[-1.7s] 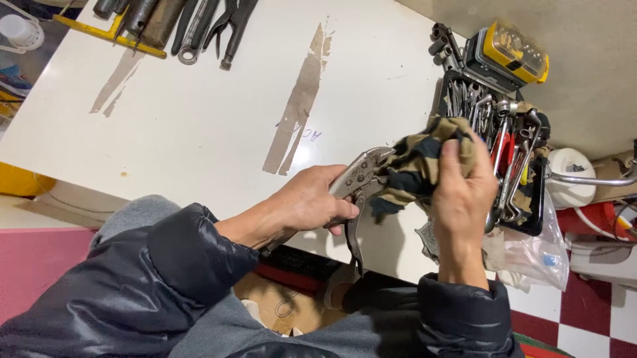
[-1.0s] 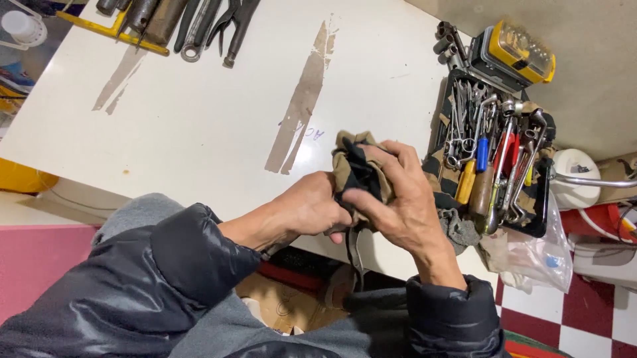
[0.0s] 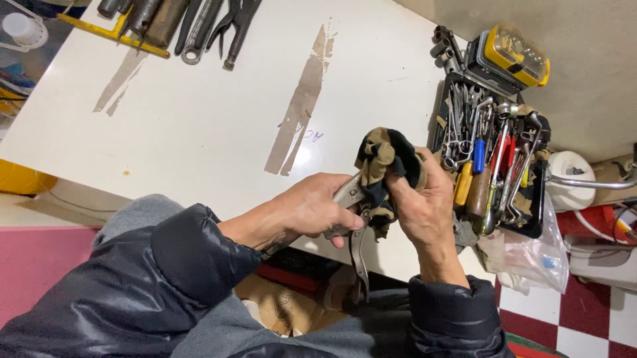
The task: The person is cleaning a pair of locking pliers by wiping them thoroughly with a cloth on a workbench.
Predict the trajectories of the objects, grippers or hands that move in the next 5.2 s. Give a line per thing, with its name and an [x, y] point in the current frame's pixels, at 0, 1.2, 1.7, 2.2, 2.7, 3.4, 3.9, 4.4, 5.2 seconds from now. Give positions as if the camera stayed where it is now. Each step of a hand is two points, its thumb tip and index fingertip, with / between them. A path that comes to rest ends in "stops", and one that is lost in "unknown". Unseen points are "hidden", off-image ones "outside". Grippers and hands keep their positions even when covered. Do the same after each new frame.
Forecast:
camouflage cloth: [388, 174] [396, 173] [390, 176] [394, 178] [401, 169] [395, 171] [398, 171] [394, 172] [391, 172]
left hand: [365, 223]/[364, 213] [361, 216]/[363, 202] [362, 221]/[362, 208] [363, 214]/[362, 203] [367, 211]/[366, 200] [360, 209]/[359, 198] [359, 211]/[358, 201] [360, 209]/[360, 198] [357, 207]/[360, 195]
right hand: [383, 164]/[387, 158] [411, 178]/[408, 140] [387, 169]/[398, 146] [380, 171]/[386, 156] [407, 152]/[410, 137] [402, 154]/[408, 143] [394, 153]/[399, 142] [394, 154]/[403, 149] [386, 154]/[393, 145]

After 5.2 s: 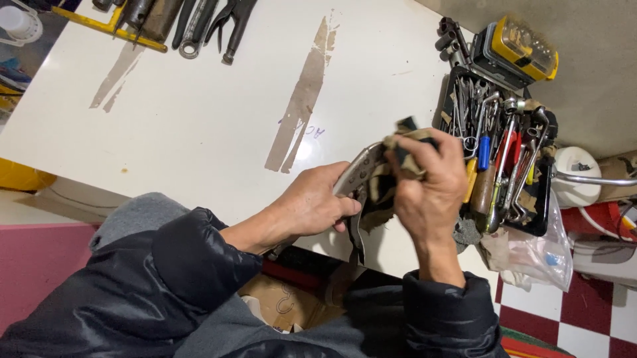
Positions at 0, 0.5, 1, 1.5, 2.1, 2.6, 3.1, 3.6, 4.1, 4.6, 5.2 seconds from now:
silver locking pliers: [349, 185] [349, 191] [349, 187] [354, 183] [342, 171] [343, 173] [343, 173] [336, 177] [338, 174] [350, 173] [349, 174]
camouflage cloth: [395, 169] [379, 161] [384, 164] [402, 168] [384, 170] [382, 170] [382, 169] [367, 168] [372, 169] [407, 166] [392, 167]
left hand: [360, 204]/[363, 192] [362, 208]/[365, 197] [363, 206]/[365, 195] [371, 208]/[372, 193] [350, 121]/[356, 158] [347, 127]/[358, 166] [346, 130]/[358, 171] [349, 131]/[353, 171] [348, 129]/[347, 163] [350, 134]/[351, 161] [362, 139]/[361, 169]
right hand: [390, 151]/[397, 142] [375, 155]/[379, 141] [396, 144]/[396, 133] [424, 140]/[425, 132] [380, 166]/[374, 154] [374, 162]/[376, 153] [375, 158]/[375, 150] [365, 175]/[351, 172] [364, 171]/[350, 167] [429, 144]/[435, 131] [401, 160]/[408, 146]

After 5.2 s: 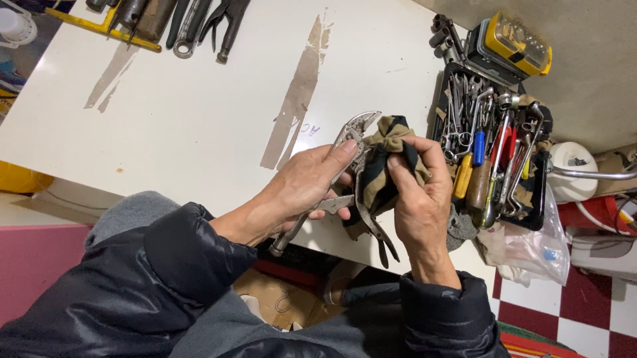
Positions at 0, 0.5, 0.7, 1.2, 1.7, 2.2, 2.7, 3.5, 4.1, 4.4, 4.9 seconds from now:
silver locking pliers: [343, 171] [346, 173] [347, 175] [350, 175] [349, 177] [349, 179] [348, 184] [351, 178] [350, 186] [354, 187] [344, 173]
camouflage cloth: [386, 164] [394, 167] [387, 168] [397, 174] [386, 169] [393, 174] [381, 174] [397, 175] [384, 173] [385, 180] [398, 175]
left hand: [355, 136]/[356, 167] [354, 136]/[354, 165] [358, 138]/[358, 170] [359, 140]/[359, 172] [361, 141]/[360, 171] [361, 144]/[363, 173] [359, 151]/[359, 185] [356, 143]/[358, 172] [359, 151]/[360, 182] [365, 154]/[365, 183] [345, 131]/[354, 163]
right hand: [394, 156]/[401, 142] [403, 153]/[415, 144] [383, 159]/[403, 156] [410, 150]/[427, 150] [377, 165]/[392, 158] [398, 152]/[416, 147] [372, 164]/[382, 152] [417, 147]/[424, 140] [379, 165]/[382, 154] [388, 159]/[394, 149] [421, 144]/[420, 137]

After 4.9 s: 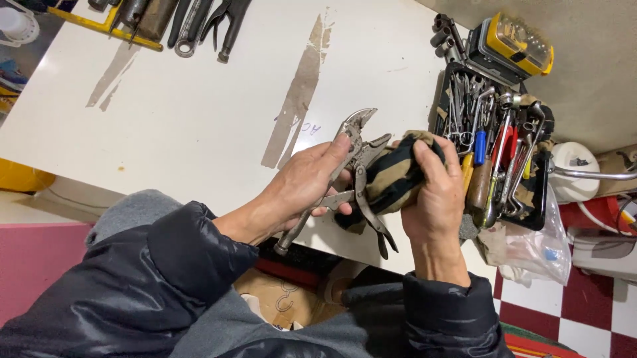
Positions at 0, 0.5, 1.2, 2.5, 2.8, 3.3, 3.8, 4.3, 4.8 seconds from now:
silver locking pliers: [344, 171] [333, 157] [334, 158] [334, 152] [335, 149] [337, 149] [334, 147] [335, 147] [322, 119]
camouflage cloth: [398, 174] [368, 195] [366, 204] [374, 209] [380, 212] [386, 210] [376, 212] [380, 210] [417, 177]
left hand: [345, 129]/[354, 161] [334, 117]/[345, 153] [349, 126]/[350, 152] [346, 118]/[347, 145] [344, 116]/[349, 141] [354, 127]/[358, 149] [346, 113]/[354, 138] [341, 115]/[375, 127] [327, 82]/[355, 95]
right hand: [421, 143]/[420, 135] [340, 195]/[354, 154] [358, 189]/[363, 156] [358, 214]/[362, 169] [364, 216]/[365, 178] [372, 213]/[374, 178] [359, 210]/[366, 168] [358, 207]/[372, 167] [435, 154]/[448, 135]

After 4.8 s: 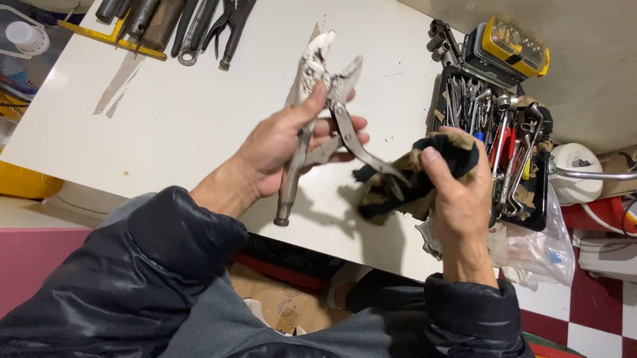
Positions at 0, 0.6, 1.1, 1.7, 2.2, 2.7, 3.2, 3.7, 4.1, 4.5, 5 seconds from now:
silver locking pliers: [318, 121] [296, 84] [306, 94] [316, 107] [316, 108] [315, 106] [316, 109] [316, 109] [316, 112] [319, 121] [313, 123]
camouflage cloth: [413, 177] [353, 194] [371, 145] [330, 150] [327, 161] [323, 159] [334, 146] [315, 173] [318, 156] [324, 153] [311, 167]
left hand: [321, 85]/[350, 99] [286, 40]/[338, 76] [303, 54]/[337, 63] [320, 80]/[343, 87] [319, 80]/[341, 89] [313, 78]/[336, 87] [315, 70]/[345, 81] [281, 56]/[349, 77] [298, 70]/[345, 104] [305, 68]/[339, 128] [291, 62]/[347, 90]
right hand: [429, 154]/[443, 136] [363, 207]/[352, 175] [378, 157]/[389, 114] [334, 157]/[329, 131] [320, 160]/[319, 147] [321, 156]/[317, 147] [336, 144]/[334, 131] [314, 174]/[314, 157] [314, 162]/[320, 145] [318, 160]/[324, 142] [304, 176]/[302, 165]

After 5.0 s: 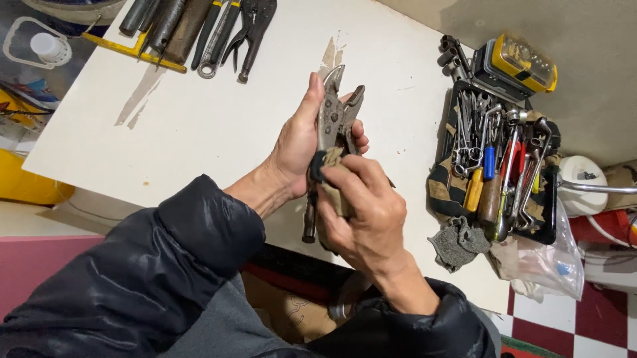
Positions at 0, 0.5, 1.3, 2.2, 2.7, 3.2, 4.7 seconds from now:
silver locking pliers: [331, 134] [336, 159] [327, 136] [304, 134] [286, 119] [287, 110] [295, 113]
camouflage cloth: [329, 177] [355, 153] [329, 177] [325, 185] [347, 189] [320, 203] [313, 197]
left hand: [313, 76]/[364, 103] [342, 92]/[373, 132] [303, 70]/[352, 113] [263, 59]/[318, 80] [246, 46]/[286, 66] [243, 40]/[293, 48] [279, 48]/[312, 52]
right hand: [322, 186]/[321, 175] [349, 148]/[356, 127] [320, 180]/[321, 163] [320, 202]/[309, 189] [349, 190]/[341, 177] [320, 216]/[319, 186] [321, 214]/[314, 175]

